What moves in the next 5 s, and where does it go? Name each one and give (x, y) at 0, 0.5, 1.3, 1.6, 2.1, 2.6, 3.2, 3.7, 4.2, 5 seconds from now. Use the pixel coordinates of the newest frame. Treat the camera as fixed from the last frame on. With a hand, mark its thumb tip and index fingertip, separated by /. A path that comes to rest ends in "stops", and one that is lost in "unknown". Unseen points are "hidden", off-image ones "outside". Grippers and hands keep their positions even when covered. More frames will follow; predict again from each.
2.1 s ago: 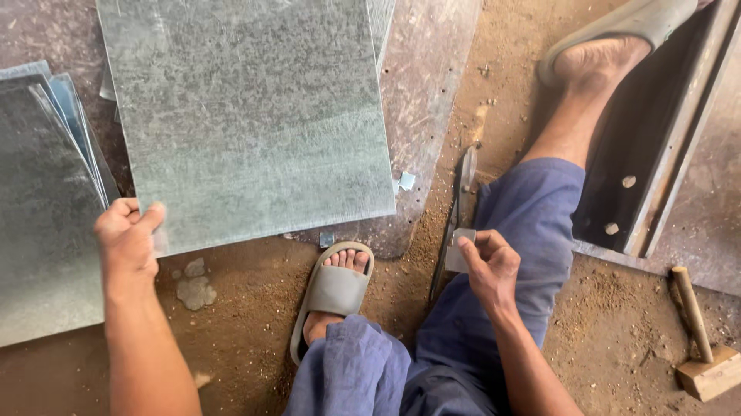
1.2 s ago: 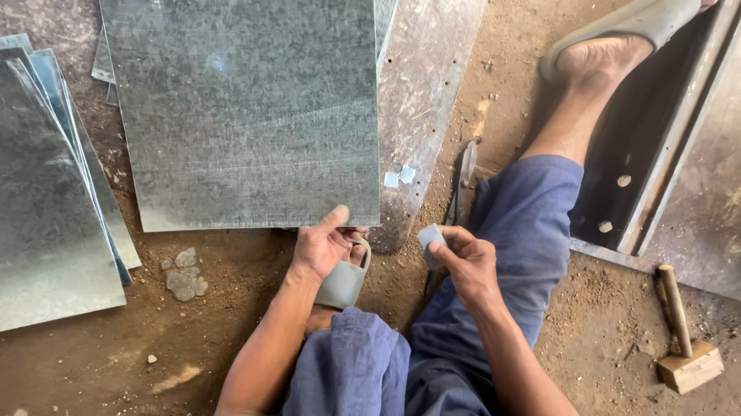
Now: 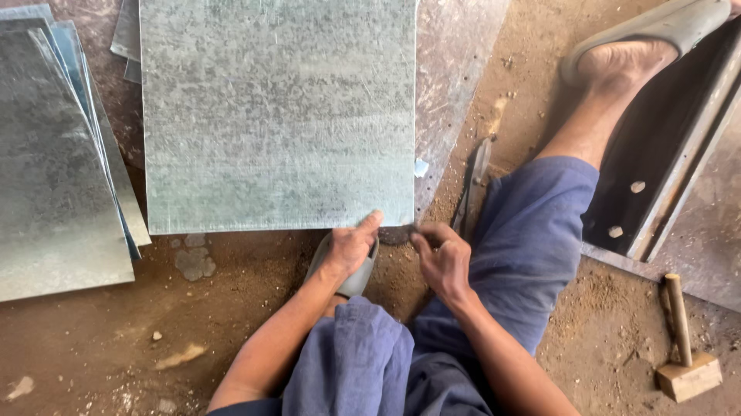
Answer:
galvanized metal sheet: (278, 95) (281, 93) (240, 55) (263, 67) (268, 71) (279, 92) (278, 94) (281, 100) (279, 98) (124, 94)
small square metal template: (415, 232) (435, 224) (461, 240) (456, 240) (440, 223) (430, 224) (397, 211) (400, 223) (403, 224) (463, 246)
left hand: (380, 212)/(384, 211) (380, 210)/(384, 220) (259, 223)/(261, 190) (173, 177)/(158, 172) (376, 195)/(383, 195) (373, 218)/(384, 216) (370, 220)/(376, 212) (370, 217)/(373, 205) (371, 216)/(367, 199) (230, 245)/(204, 205)
right hand: (412, 235)/(415, 230) (433, 216)/(436, 225) (465, 230)/(469, 237) (458, 232)/(460, 234) (442, 221)/(441, 214) (437, 229)/(437, 220) (413, 198)/(408, 199) (396, 228)/(400, 242) (401, 224)/(411, 237) (466, 236)/(467, 242)

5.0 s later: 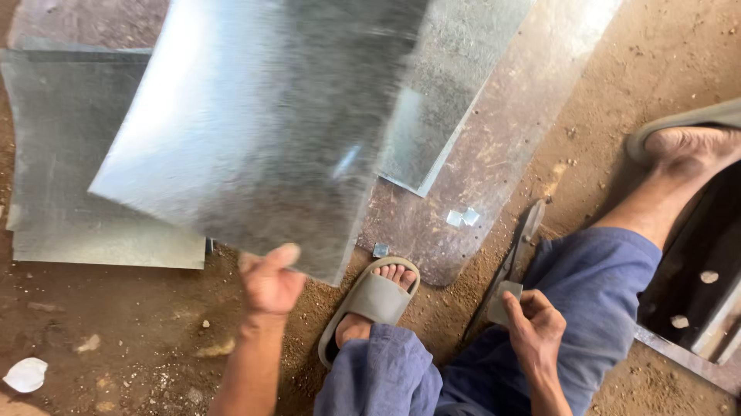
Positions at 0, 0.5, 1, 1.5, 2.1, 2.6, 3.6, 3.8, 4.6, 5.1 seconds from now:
galvanized metal sheet: (266, 116) (108, 153) (170, 152) stops
galvanized metal sheet with oval smudge: (446, 69) (446, 69) (446, 69) (374, 62) (378, 127) (375, 137) (373, 131) (372, 134) (347, 103) (358, 109)
small square metal template: (504, 303) (498, 303) (487, 303) (497, 308) (493, 296) (473, 272) (452, 264) (485, 281) (500, 300) (497, 292)
left hand: (290, 251)/(278, 213) (158, 249)/(137, 232) (326, 212)/(315, 195) (378, 166)/(382, 167) (408, 237)/(417, 234) (425, 259)/(432, 249) (429, 249)/(428, 236) (427, 252)/(429, 236) (304, 211)/(305, 192) (373, 232)/(380, 221)
right hand: (508, 293)/(508, 300) (501, 294)/(500, 300) (490, 295)/(492, 300) (499, 300)/(501, 306) (495, 296)/(496, 284) (478, 274)/(475, 265) (451, 266)/(456, 281) (485, 272)/(489, 287) (503, 292)/(509, 302) (500, 286)/(500, 281)

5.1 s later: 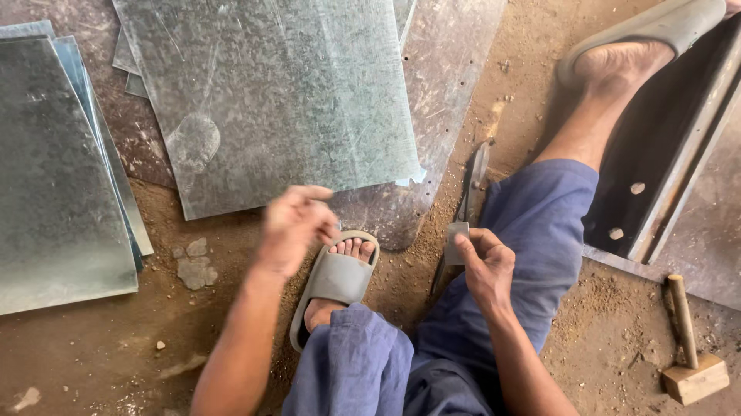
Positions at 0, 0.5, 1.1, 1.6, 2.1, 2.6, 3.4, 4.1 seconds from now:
galvanized metal sheet with oval smudge: (272, 75) (271, 83) (281, 109) (283, 107) (280, 106) (279, 107) (227, 85) (224, 85)
small square metal template: (456, 243) (448, 243) (403, 237) (411, 257) (437, 232) (440, 233) (454, 256) (446, 252)
left hand: (321, 210)/(326, 197) (378, 174)/(383, 194) (372, 224)/(375, 209) (371, 222)/(376, 211) (370, 223)/(369, 202) (367, 224)/(367, 205) (132, 186)/(128, 185) (326, 199)/(336, 200)
right hand: (458, 236)/(457, 232) (452, 245)/(451, 236) (414, 230)/(412, 228) (413, 250)/(414, 245) (436, 221)/(443, 234) (438, 221)/(446, 233) (456, 247)/(458, 244) (448, 243)/(445, 238)

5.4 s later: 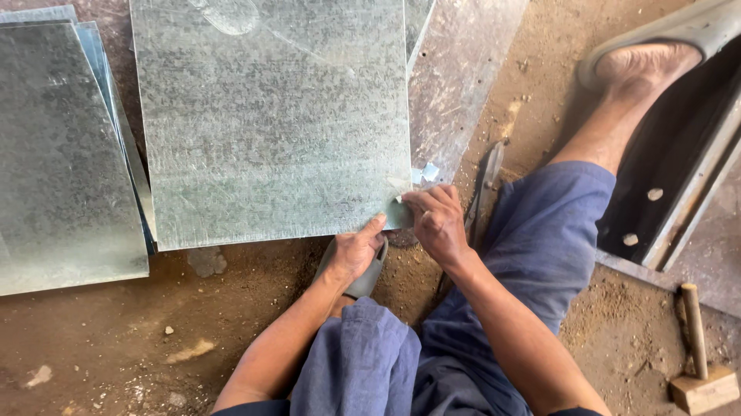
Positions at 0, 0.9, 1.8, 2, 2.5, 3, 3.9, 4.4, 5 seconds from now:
galvanized metal sheet with oval smudge: (273, 104) (269, 100) (268, 111) (254, 103) (265, 80) (270, 87) (286, 106) (286, 104) (282, 100)
small square metal template: (399, 213) (406, 224) (453, 239) (462, 238) (463, 247) (443, 233) (410, 228) (407, 213) (407, 242)
left hand: (383, 216)/(387, 213) (384, 214)/(387, 216) (367, 223)/(376, 230) (276, 243)/(278, 213) (183, 181)/(178, 178) (354, 208)/(368, 212) (377, 225)/(383, 213) (376, 219)/(386, 214) (376, 220)/(382, 209)
right hand: (412, 204)/(407, 206) (405, 218)/(412, 231) (458, 226)/(462, 230) (466, 225)/(467, 229) (467, 232)/(464, 228) (446, 232)/(443, 228) (421, 220)/(419, 218) (418, 203)/(416, 206) (420, 238)/(419, 235)

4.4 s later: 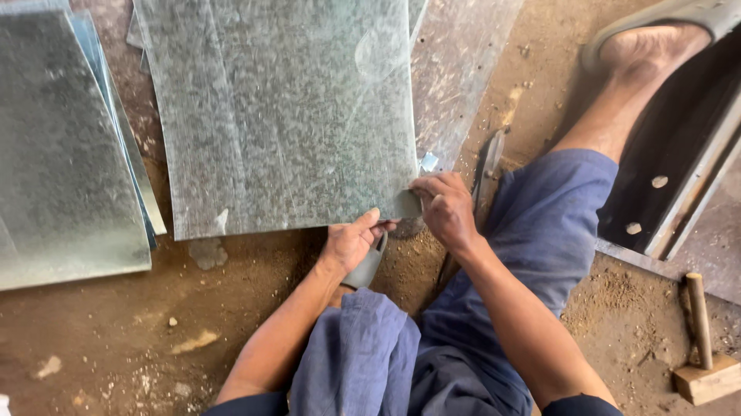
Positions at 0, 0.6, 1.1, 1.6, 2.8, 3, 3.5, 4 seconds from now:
galvanized metal sheet with oval smudge: (284, 95) (280, 91) (278, 93) (280, 92) (281, 93) (268, 104) outside (65, 160)
small square metal template: (406, 203) (407, 232) (403, 209) (401, 208) (468, 222) (479, 225) (463, 235) (460, 241)
left hand: (376, 210)/(386, 205) (375, 211)/(382, 200) (374, 212)/(376, 199) (377, 211)/(379, 196) (375, 207)/(382, 195) (348, 222)/(353, 203) (86, 234)/(46, 215) (100, 245)/(52, 243)
right hand: (418, 194)/(416, 196) (420, 229)/(418, 226) (404, 210)/(410, 213) (403, 206)/(406, 213) (454, 198)/(457, 212) (483, 214)/(486, 217) (465, 226)/(466, 224) (461, 230)/(462, 226)

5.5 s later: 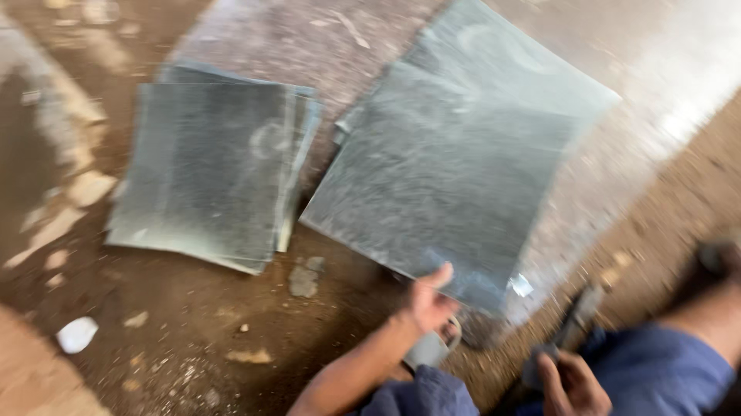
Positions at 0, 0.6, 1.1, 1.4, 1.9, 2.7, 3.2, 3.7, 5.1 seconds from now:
galvanized metal sheet with dark patch: (457, 185) (428, 189) stops
small square metal template: (538, 365) (529, 354) (496, 338) (501, 335) (467, 371) hidden hidden (490, 349) (518, 338)
left hand: (447, 261)/(460, 263) (461, 310)/(476, 310) (464, 313)/(478, 311) (464, 310)/(479, 308) (464, 312)/(474, 305) (464, 312)/(477, 311) (465, 312)/(479, 316) (465, 311)/(478, 310) (470, 315)/(473, 302)
right hand: (544, 355)/(545, 345) (533, 354)/(534, 341) (510, 336)/(510, 335) (509, 331)/(506, 336) (492, 342)/(497, 345) (467, 392)/(475, 388) (465, 388)/(470, 394) (506, 361)/(515, 365) (510, 338)/(505, 355)

